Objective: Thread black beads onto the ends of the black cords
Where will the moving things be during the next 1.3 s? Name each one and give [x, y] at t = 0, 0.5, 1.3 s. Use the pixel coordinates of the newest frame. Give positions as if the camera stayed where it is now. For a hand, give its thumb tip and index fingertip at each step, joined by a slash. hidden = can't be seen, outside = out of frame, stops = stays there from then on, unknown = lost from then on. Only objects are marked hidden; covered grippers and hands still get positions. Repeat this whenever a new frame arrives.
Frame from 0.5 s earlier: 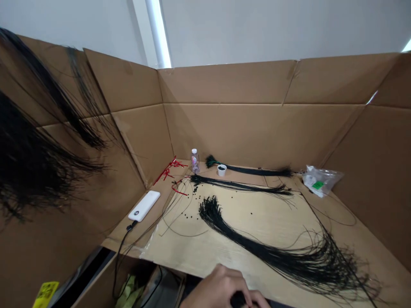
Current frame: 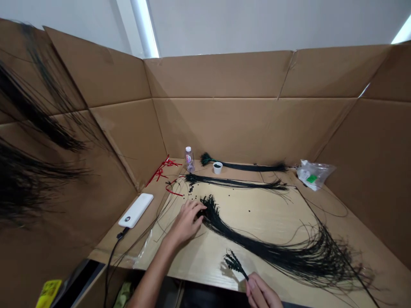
small bunch of beaded black cords: [237, 283] [233, 261] [201, 223]
left hand: [202, 216]/[208, 211] [199, 216]/[200, 219] [189, 223]/[194, 226]

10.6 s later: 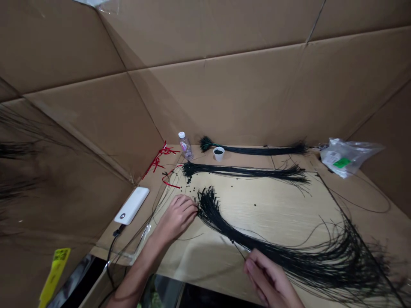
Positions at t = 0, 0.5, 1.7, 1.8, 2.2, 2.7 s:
thin bunch of beaded black cords: [240, 252] [196, 234] hidden hidden hidden hidden
left hand: [196, 212]/[199, 214] [189, 230]/[190, 232] outside outside [181, 303]/outside outside
right hand: [244, 255]/[244, 276] [198, 228]/[200, 241] unknown

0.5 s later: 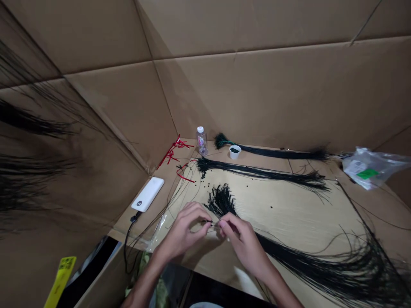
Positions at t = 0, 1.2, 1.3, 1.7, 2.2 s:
left hand: [209, 222]/[211, 224] outside outside [203, 290]/[203, 295] outside

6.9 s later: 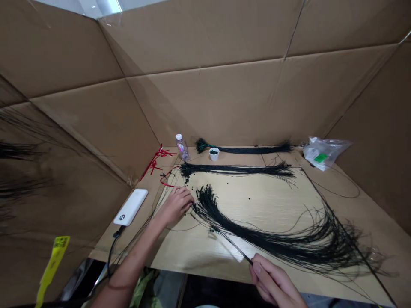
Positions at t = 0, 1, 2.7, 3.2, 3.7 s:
thin bunch of beaded black cords: hidden [201, 226] hidden [209, 263] [224, 255]
left hand: [193, 202]/[195, 204] [184, 235]/[186, 238] [206, 296]/outside [176, 249]/[173, 263] [196, 221]/[193, 221]

